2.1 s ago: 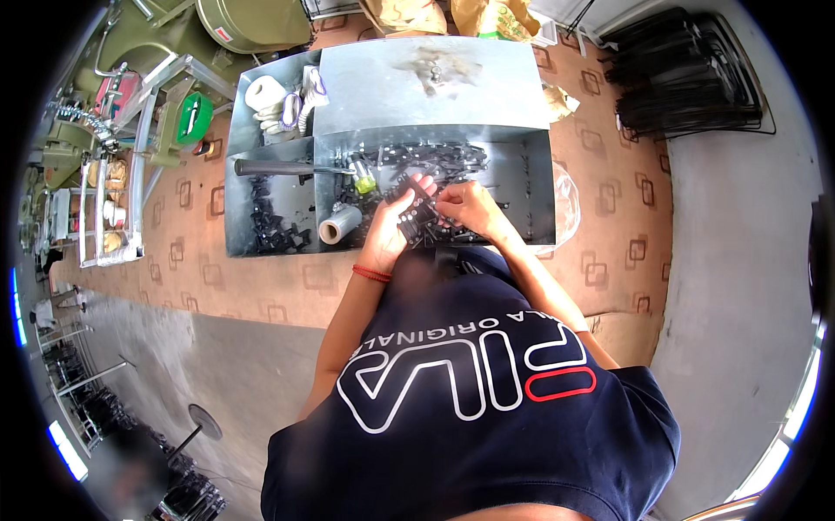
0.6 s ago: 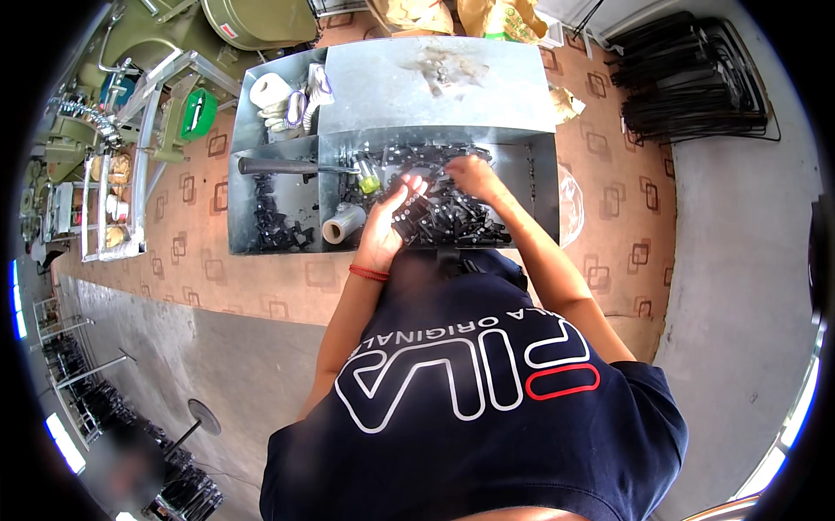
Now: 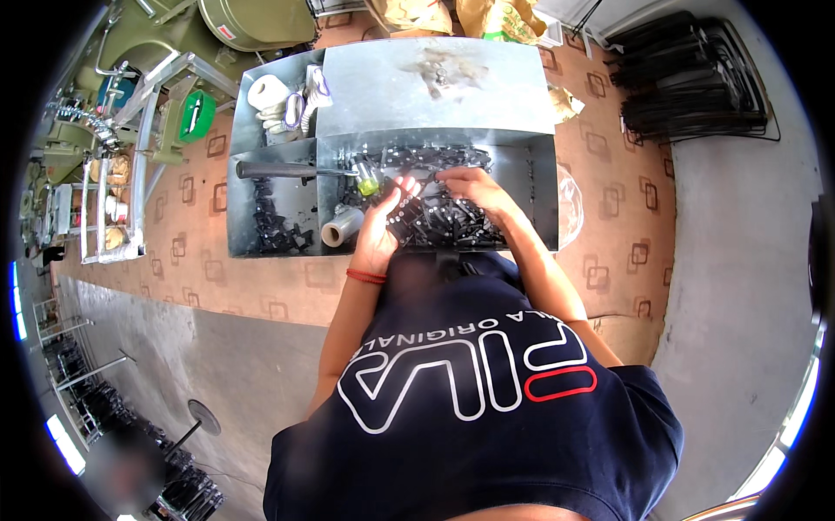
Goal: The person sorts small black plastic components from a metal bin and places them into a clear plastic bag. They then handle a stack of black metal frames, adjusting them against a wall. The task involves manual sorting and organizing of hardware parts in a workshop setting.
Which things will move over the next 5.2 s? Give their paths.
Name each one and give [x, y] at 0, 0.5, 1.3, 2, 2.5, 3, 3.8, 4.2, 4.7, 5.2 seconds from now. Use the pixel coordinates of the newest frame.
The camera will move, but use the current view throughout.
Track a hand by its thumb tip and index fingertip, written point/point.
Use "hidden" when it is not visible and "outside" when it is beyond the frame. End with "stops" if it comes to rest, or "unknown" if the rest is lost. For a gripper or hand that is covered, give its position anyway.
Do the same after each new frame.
left hand: [396, 189]/[401, 179] [399, 190]/[406, 182] [404, 190]/[411, 180] [410, 193]/[419, 184] [409, 192]/[417, 183] [410, 195]/[421, 189] stops
right hand: [447, 184]/[439, 178] [458, 199]/[442, 177] [463, 211]/[456, 204] [439, 202]/[444, 195] [442, 209]/[434, 204] [440, 202]/[442, 204] [435, 203]/[442, 213] stops

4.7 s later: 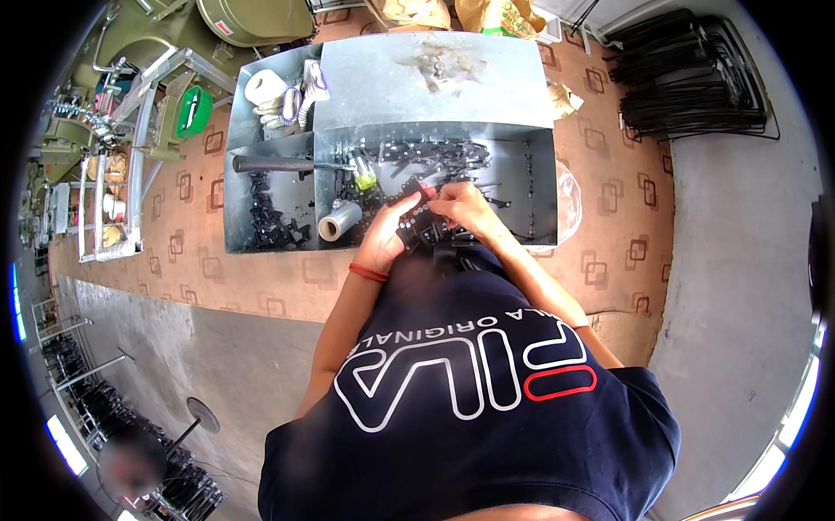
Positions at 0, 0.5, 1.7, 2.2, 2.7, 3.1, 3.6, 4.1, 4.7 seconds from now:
bunch of black riveted strips: [416, 215] [416, 215] [396, 192] [400, 191] [404, 193] [404, 193] [406, 196] stops
left hand: [414, 194]/[423, 189] [412, 190]/[422, 187] [374, 165]/[382, 152] [375, 165]/[383, 149] [380, 165]/[390, 152] unknown
right hand: [433, 206]/[441, 213] [433, 203]/[441, 210] [418, 224]/[410, 215] [412, 228]/[405, 227] [406, 236]/[408, 224] [415, 226]/[419, 230] [429, 227]/[425, 221] stops

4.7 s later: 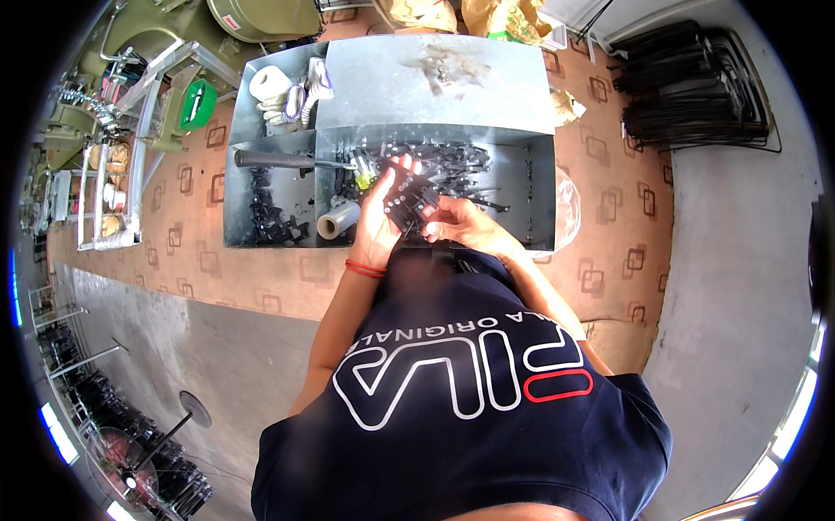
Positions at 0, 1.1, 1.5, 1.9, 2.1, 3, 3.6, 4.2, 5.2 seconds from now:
left hand: [388, 170]/[396, 158] [395, 171]/[408, 158] [406, 175]/[417, 164] [408, 175]/[421, 164] [395, 174]/[409, 164] [385, 175]/[395, 164] [393, 175]/[406, 170] [397, 178]/[409, 171] [401, 181]/[414, 178]
right hand: [427, 228]/[425, 222] [429, 212]/[426, 203] [429, 198]/[435, 195] [431, 202]/[431, 195] [431, 188]/[431, 192] [445, 194]/[443, 188] [479, 176]/[479, 174] [470, 184]/[460, 171] [451, 185]/[447, 179]

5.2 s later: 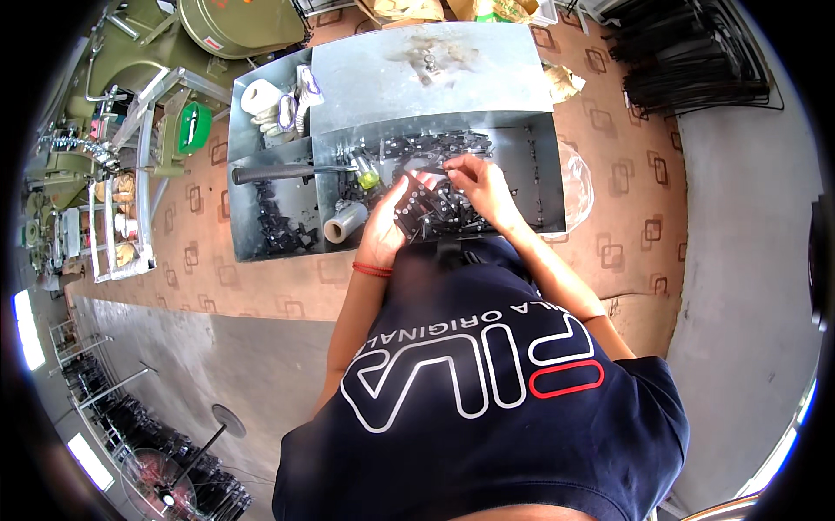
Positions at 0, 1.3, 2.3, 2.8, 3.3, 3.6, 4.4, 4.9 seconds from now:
left hand: [401, 177]/[415, 172] [411, 182]/[427, 179] [409, 181]/[427, 179] [407, 187]/[428, 181] [375, 189]/[419, 172] [373, 201]/[417, 174] [412, 192]/[420, 169] [420, 204]/[421, 180]
right hand: [452, 175]/[448, 170] [445, 189]/[441, 180] [441, 178]/[435, 181] [446, 188]/[438, 187] [451, 197]/[443, 186] [453, 203]/[444, 190] [452, 202]/[447, 183] [449, 204]/[445, 196]

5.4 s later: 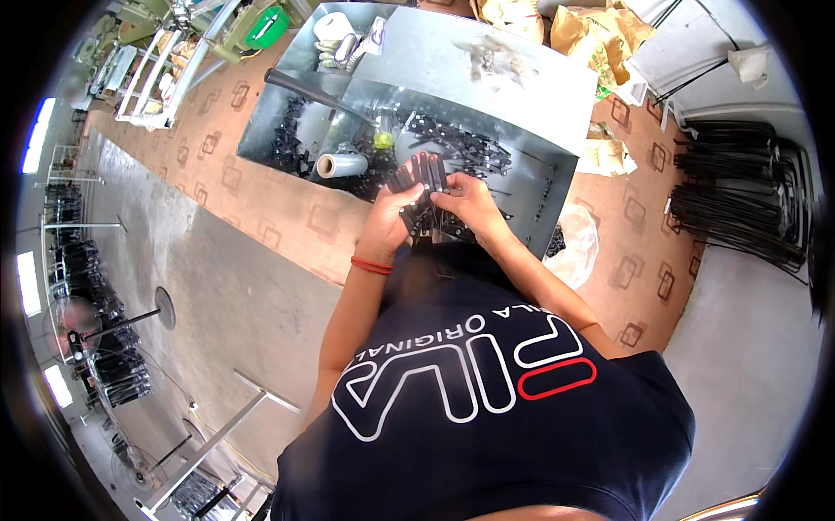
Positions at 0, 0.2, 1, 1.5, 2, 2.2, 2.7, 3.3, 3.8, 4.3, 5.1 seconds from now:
bunch of black riveted strips: [421, 194] [423, 195] [420, 199] [417, 205] [418, 204] [417, 203] [419, 202] [422, 206] [424, 211] [430, 211] [435, 189]
left hand: [419, 183]/[424, 156] [420, 180]/[429, 158] [417, 179]/[431, 162] [416, 183]/[430, 164] [411, 179]/[428, 163] [411, 180]/[427, 161] [416, 181]/[427, 162] [416, 182]/[428, 168] [420, 183]/[437, 175] [418, 182]/[427, 173] [422, 159]/[434, 150]
right hand: [432, 196]/[436, 190] [428, 197]/[431, 193] [430, 196]/[432, 196] [432, 200]/[428, 197] [438, 195]/[436, 195] [428, 204]/[426, 200] [429, 199]/[427, 197] [432, 202]/[433, 200] [432, 195]/[441, 202] [455, 160]/[439, 186] [456, 157]/[443, 151]

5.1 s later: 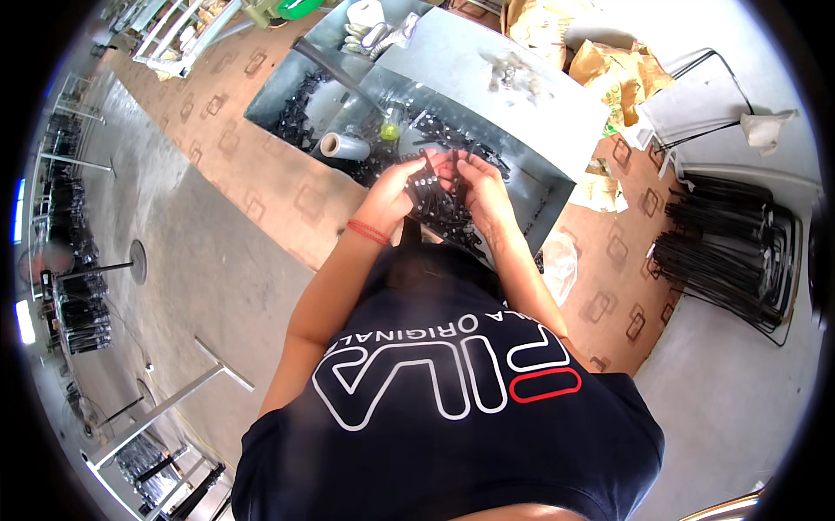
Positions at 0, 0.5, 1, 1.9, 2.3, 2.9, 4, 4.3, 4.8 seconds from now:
bunch of black riveted strips: [432, 189] [437, 168] hidden hidden hidden hidden hidden hidden hidden
galvanized metal bin lid: [498, 83] [498, 83] [498, 83] [498, 83] [498, 83] [496, 84] [514, 46] [519, 34] [514, 32]
left hand: [425, 157]/[438, 151] [421, 154]/[428, 146] [393, 138]/[438, 124] [297, 488]/[84, 366] [311, 471]/[319, 320] [455, 113]/[457, 95] [462, 145]/[474, 140] [452, 151]/[465, 144] [445, 154]/[457, 148]
right hand: [459, 161]/[447, 154] [445, 163]/[444, 148] [393, 213]/[385, 163] [479, 184]/[473, 170] [485, 133]/[484, 118] [505, 81]/[513, 77] [536, 52]/[540, 53] [556, 40]/[553, 40] [550, 36]/[543, 34]

